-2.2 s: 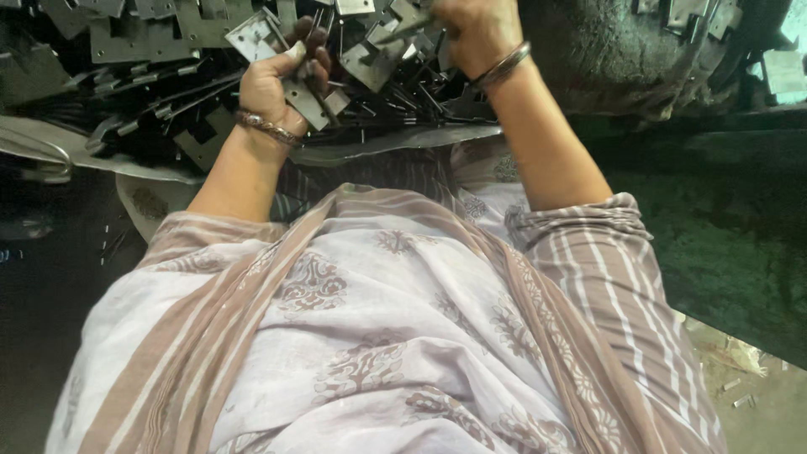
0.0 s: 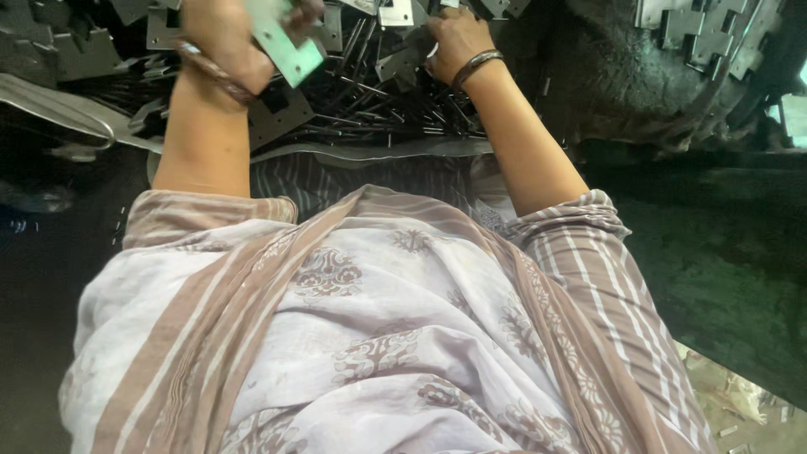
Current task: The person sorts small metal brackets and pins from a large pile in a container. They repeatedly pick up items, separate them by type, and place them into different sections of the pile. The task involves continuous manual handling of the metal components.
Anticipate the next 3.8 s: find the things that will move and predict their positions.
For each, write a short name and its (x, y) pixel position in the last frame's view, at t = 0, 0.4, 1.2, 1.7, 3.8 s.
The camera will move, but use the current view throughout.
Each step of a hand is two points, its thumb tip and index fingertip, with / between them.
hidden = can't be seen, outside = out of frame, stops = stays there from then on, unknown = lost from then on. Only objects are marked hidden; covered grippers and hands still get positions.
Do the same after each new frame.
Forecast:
steel hinge leaf: (285, 38) (334, 80) (380, 102) (434, 20) hidden
steel hinge leaf: (406, 59) (417, 46) (401, 110) (447, 65) hidden
left hand: outside (350, 80)/(352, 70) (351, 40)/(401, 45) (404, 46)/(404, 37) (368, 35)/(375, 22)
right hand: (428, 60)/(429, 23) (438, 45)/(447, 17) (411, 89)/(382, 79) (463, 81)/(465, 27) outside

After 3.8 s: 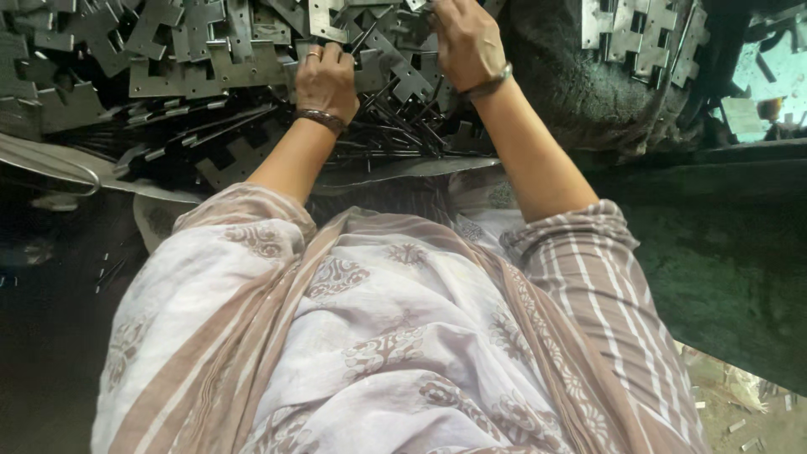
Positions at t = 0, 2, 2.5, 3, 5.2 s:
steel hinge leaf: hidden (331, 47) (357, 84) (306, 70) hidden
left hand: (339, 74)/(345, 62) (317, 53)/(298, 16) (359, 90)/(369, 73) (296, 27)/(285, 18) (358, 97)/(359, 95)

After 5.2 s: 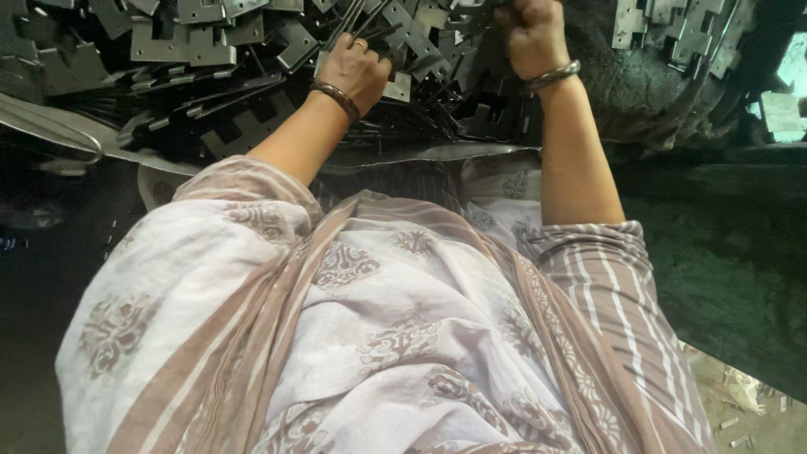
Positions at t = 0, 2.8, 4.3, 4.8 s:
steel hinge leaf: hidden hidden (366, 36) (343, 14)
left hand: (374, 70)/(375, 68) (356, 42)/(363, 30) (318, 2)/outside (339, 26)/(335, 2)
right hand: (503, 9)/(495, 13) outside unknown

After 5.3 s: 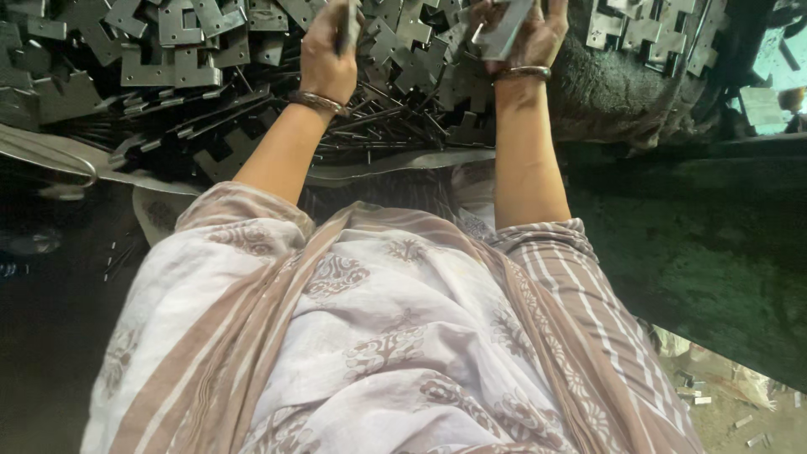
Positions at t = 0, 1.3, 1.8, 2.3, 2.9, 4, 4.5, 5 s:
steel hinge leaf: hidden (259, 20) (314, 30) (325, 24) (340, 17) hidden hidden hidden
steel hinge leaf: hidden hidden (386, 38) (469, 58) (487, 48) hidden hidden hidden
steel hinge leaf: hidden hidden hidden hidden hidden (318, 21) (297, 42) (327, 63)
left hand: (352, 26)/(354, 3) (285, 77)/(270, 37) (327, 69)/(297, 14) (345, 39)/outside (356, 39)/(357, 17) (356, 74)/(329, 45) outside (341, 53)/(336, 42)

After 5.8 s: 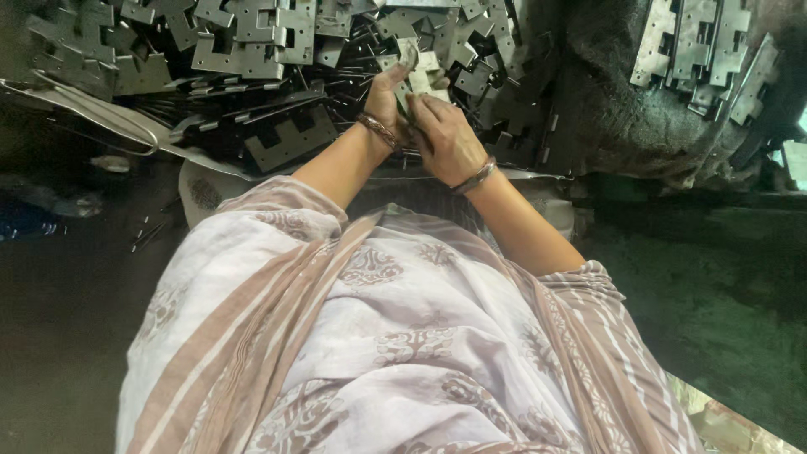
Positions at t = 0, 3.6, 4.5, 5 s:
steel hinge leaf: hidden hidden (307, 38) (364, 63)
left hand: (406, 48)/(436, 54) (345, 54)/(348, 49) (299, 133)/(320, 109) (303, 16)/(320, 12)
right hand: (416, 137)/(406, 99) (483, 104)/(476, 69) unknown

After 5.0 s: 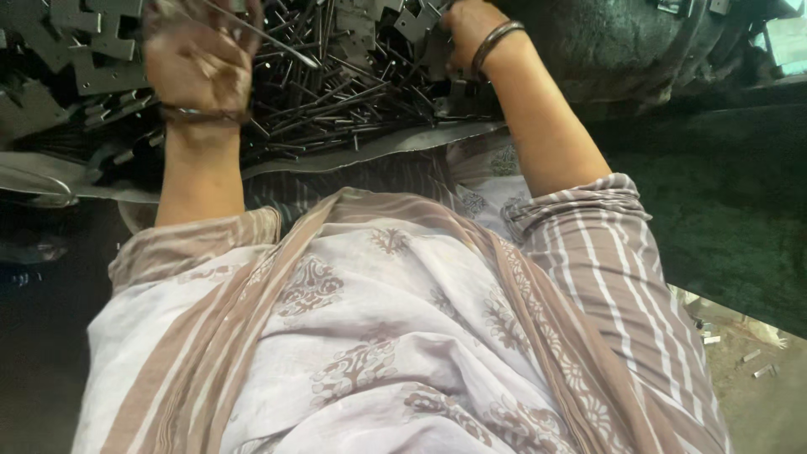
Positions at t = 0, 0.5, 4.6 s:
steel hinge leaf: (258, 32) (354, 74) hidden
left hand: outside (378, 85)/(365, 66) (201, 75)/(198, 64)
right hand: (457, 74)/(449, 37) (461, 50)/(464, 24) unknown

